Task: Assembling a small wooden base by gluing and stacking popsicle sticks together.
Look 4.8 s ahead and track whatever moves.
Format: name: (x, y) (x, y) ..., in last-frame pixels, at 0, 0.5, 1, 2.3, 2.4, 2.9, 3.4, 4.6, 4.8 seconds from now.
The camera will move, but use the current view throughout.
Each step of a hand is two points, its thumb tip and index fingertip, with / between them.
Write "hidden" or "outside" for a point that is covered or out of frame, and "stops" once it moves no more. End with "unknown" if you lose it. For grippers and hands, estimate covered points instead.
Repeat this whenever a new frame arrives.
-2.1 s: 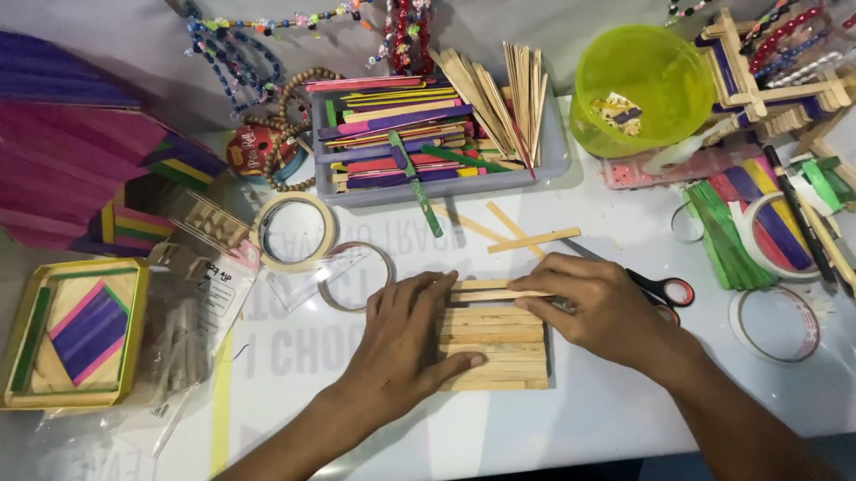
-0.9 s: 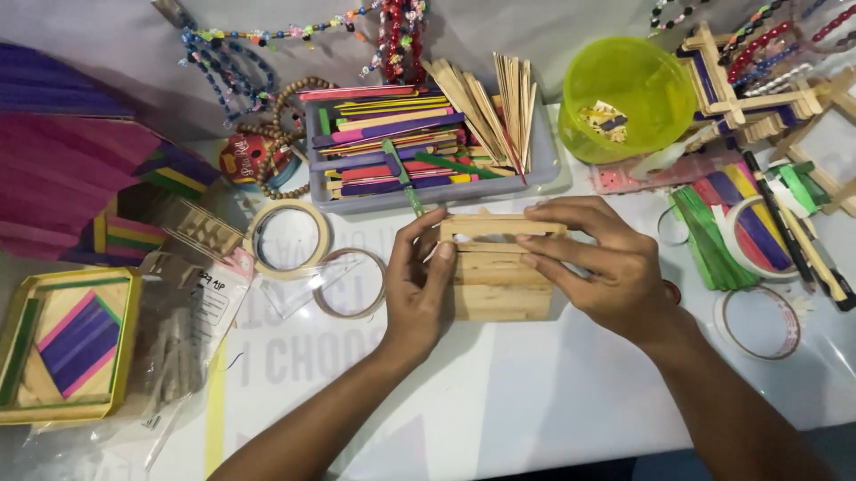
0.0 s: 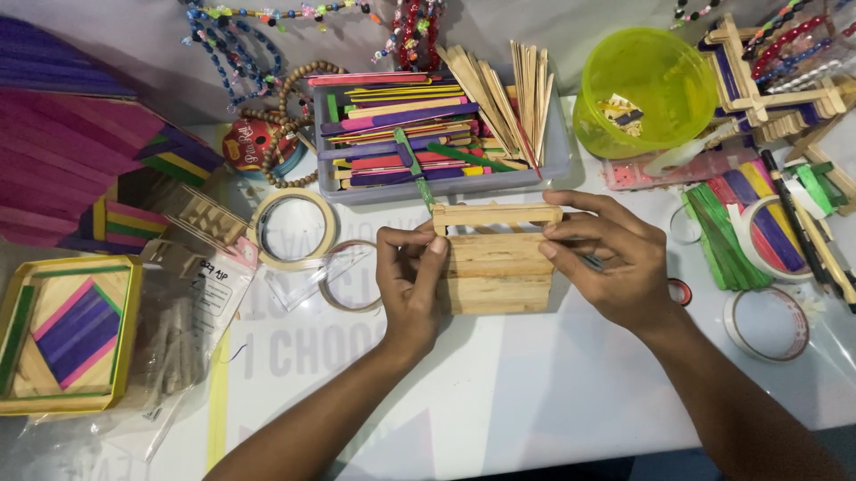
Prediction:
left hand: (431, 242)/(419, 244) (434, 245)/(424, 245) (434, 240)/(417, 234) (435, 234)/(436, 201) (431, 237)/(435, 203) (428, 241)/(423, 211) (432, 241)/(426, 210) (447, 256)/(451, 221) (440, 255)/(447, 225)
right hand: (544, 242)/(548, 230) (547, 245)/(555, 231) (560, 240)/(572, 221) (557, 238)/(562, 229) (556, 239)/(562, 230) (551, 243)/(557, 236) (572, 225)/(572, 204) (560, 251)/(573, 217) (683, 174)/(686, 166)

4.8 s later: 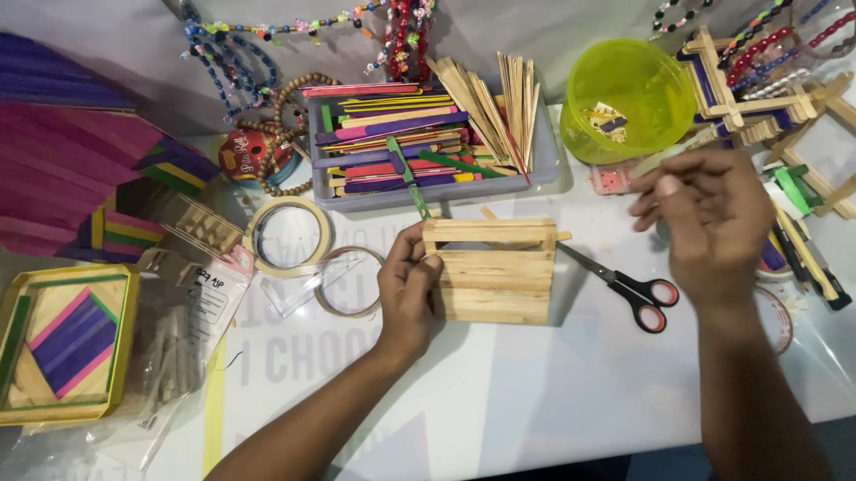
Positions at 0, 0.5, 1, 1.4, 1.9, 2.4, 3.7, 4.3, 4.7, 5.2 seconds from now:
wooden popsicle-stick box: (491, 273) (506, 284) (508, 286) (505, 278) (505, 271) (504, 264) (507, 273) (507, 273) (507, 273) (480, 257)
plain wooden stick: (491, 255) (508, 270) (509, 271) (507, 260) (507, 251) (506, 246) (510, 257) (510, 256) (510, 255) hidden
white glue bottle: (657, 160) (657, 160) (669, 163) (669, 196) (595, 208) (608, 243) (605, 257) (608, 256) (610, 250) (687, 214)
left hand: (433, 259)/(439, 230) (454, 265)/(460, 238) (454, 269)/(463, 238) (454, 260)/(459, 233) (454, 258)/(455, 229) (456, 257)/(451, 228) (459, 259)/(458, 229) (461, 259)/(460, 229) (462, 259)/(459, 229) (422, 251)/(420, 214)
right hand: (663, 177)/(666, 170) (653, 185)/(687, 167) (655, 172)/(685, 177) (652, 190)/(665, 185) (585, 247)/(576, 160) (596, 272)/(604, 230) (585, 269)/(600, 236) (588, 267)/(602, 234) (594, 263)/(604, 231) (683, 226)/(684, 203)

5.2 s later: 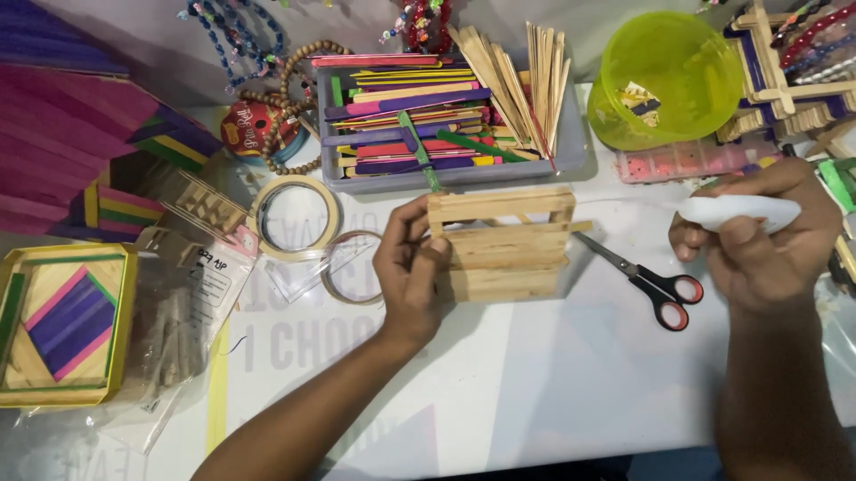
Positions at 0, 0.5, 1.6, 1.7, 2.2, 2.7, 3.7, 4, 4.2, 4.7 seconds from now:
wooden popsicle-stick box: (500, 249) (479, 232) (479, 231) (479, 231) (479, 230) (480, 230) (480, 235) stops
white glue bottle: (740, 212) (759, 221) (754, 230) (756, 230) (758, 233) (760, 233) (732, 170) (729, 161) (706, 160) (703, 154)
left hand: (439, 240)/(436, 200) (416, 228)/(408, 189) (417, 224)/(411, 186) (416, 225)/(410, 185) (417, 225)/(413, 185) (418, 224)/(414, 186) (419, 225)/(418, 186) stops
right hand: (725, 223)/(728, 198) (738, 219)/(727, 198) (720, 222)/(724, 201) (719, 222)/(722, 200) (715, 226)/(711, 231) (717, 228)/(712, 241) (716, 178)/(747, 147) (723, 175)/(755, 149) (700, 173)/(739, 173) (710, 163)/(736, 151)

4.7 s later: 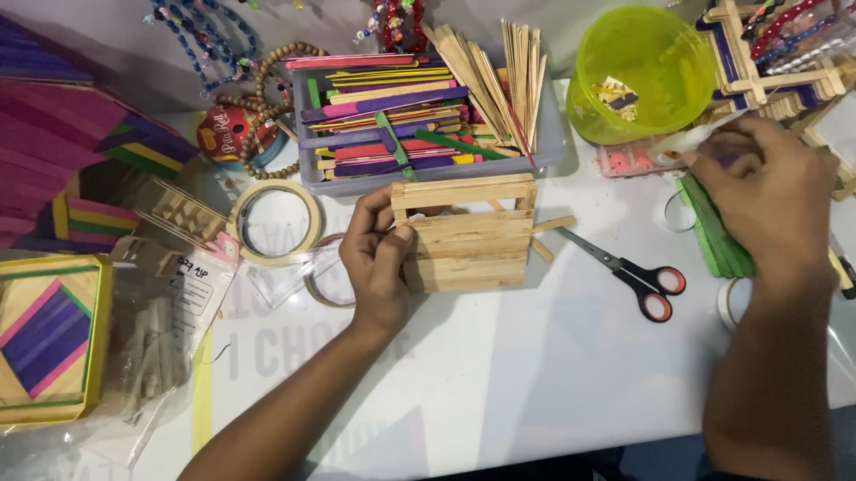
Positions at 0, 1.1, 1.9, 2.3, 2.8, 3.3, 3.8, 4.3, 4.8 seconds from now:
wooden popsicle-stick box: (464, 237) (492, 245) (470, 242) (514, 274) (504, 279) (503, 277) (501, 271) stops
plain wooden stick: (547, 226) hidden (569, 186) (586, 205) (512, 239) (507, 245) (502, 231) stops
left hand: (405, 227)/(401, 189) (440, 245)/(430, 201) (398, 225)/(396, 176) (472, 248)/(471, 217) (479, 254)/(468, 224) (477, 256)/(464, 221) (452, 238)/(451, 218) (441, 237)/(441, 218) (440, 235)/(440, 217)
right hand: (687, 155)/(712, 143) (546, 236)/(533, 207) (584, 201)/(577, 188) (590, 218)/(593, 199) (535, 246)/(552, 254) (539, 239)/(534, 249) (561, 235)/(562, 226) stops

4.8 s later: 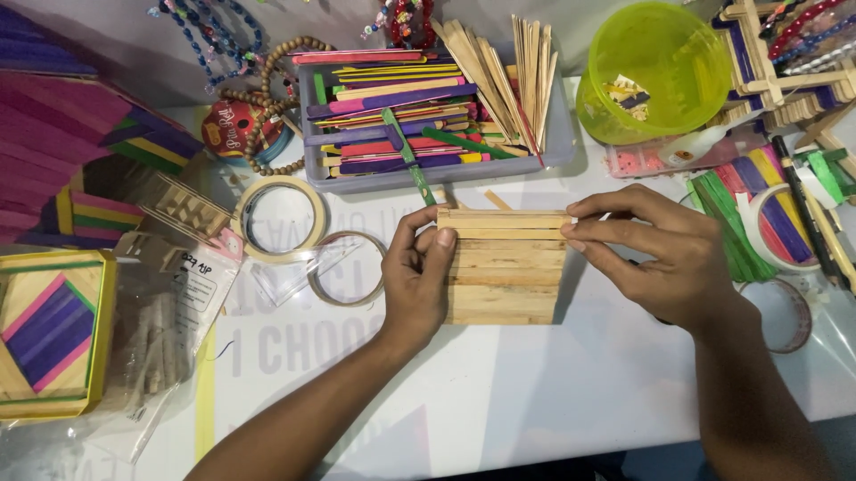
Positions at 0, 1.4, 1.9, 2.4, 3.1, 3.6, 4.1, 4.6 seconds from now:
left hand: (446, 235)/(446, 216) (445, 237)/(446, 212) (442, 235)/(445, 214) (444, 240)/(443, 223) (457, 253)/(445, 218) (447, 247)/(436, 218) stops
right hand: (573, 238)/(570, 231) (566, 241)/(565, 236) (568, 243)/(583, 235) (565, 244)/(563, 222) (563, 244)/(568, 216) (561, 243)/(561, 215) (552, 241)/(552, 233) (544, 236)/(549, 230)

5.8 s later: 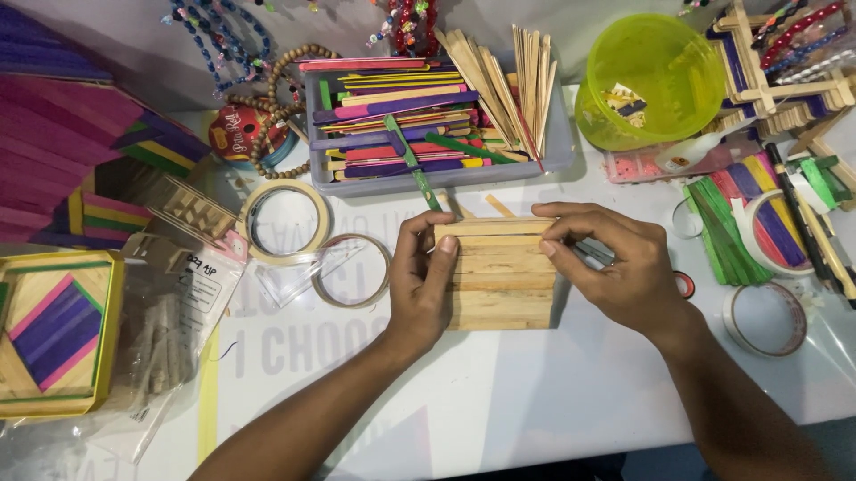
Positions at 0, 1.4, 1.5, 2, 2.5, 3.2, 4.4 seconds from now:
wooden popsicle-stick box: (496, 274) (502, 271) (496, 264) (501, 273) (511, 280) (526, 286) (536, 293)
plain wooden stick: (495, 230) (504, 231) (497, 220) (503, 231) (515, 240) hidden hidden
white glue bottle: (686, 155) (686, 155) (686, 155) (686, 155) (687, 155) (663, 235) (675, 277)
left hand: (437, 241)/(442, 218) (450, 245)/(457, 213) (443, 239)/(447, 205) (450, 244)/(458, 211) (465, 251)/(471, 215) (484, 275)/(483, 229) (497, 283)/(496, 237)
right hand: (545, 240)/(545, 233) (600, 238)/(586, 197) (642, 223)/(636, 186) (697, 170)/(742, 146) (672, 160)/(708, 165) (643, 252)/(662, 219) (641, 299)/(642, 264)

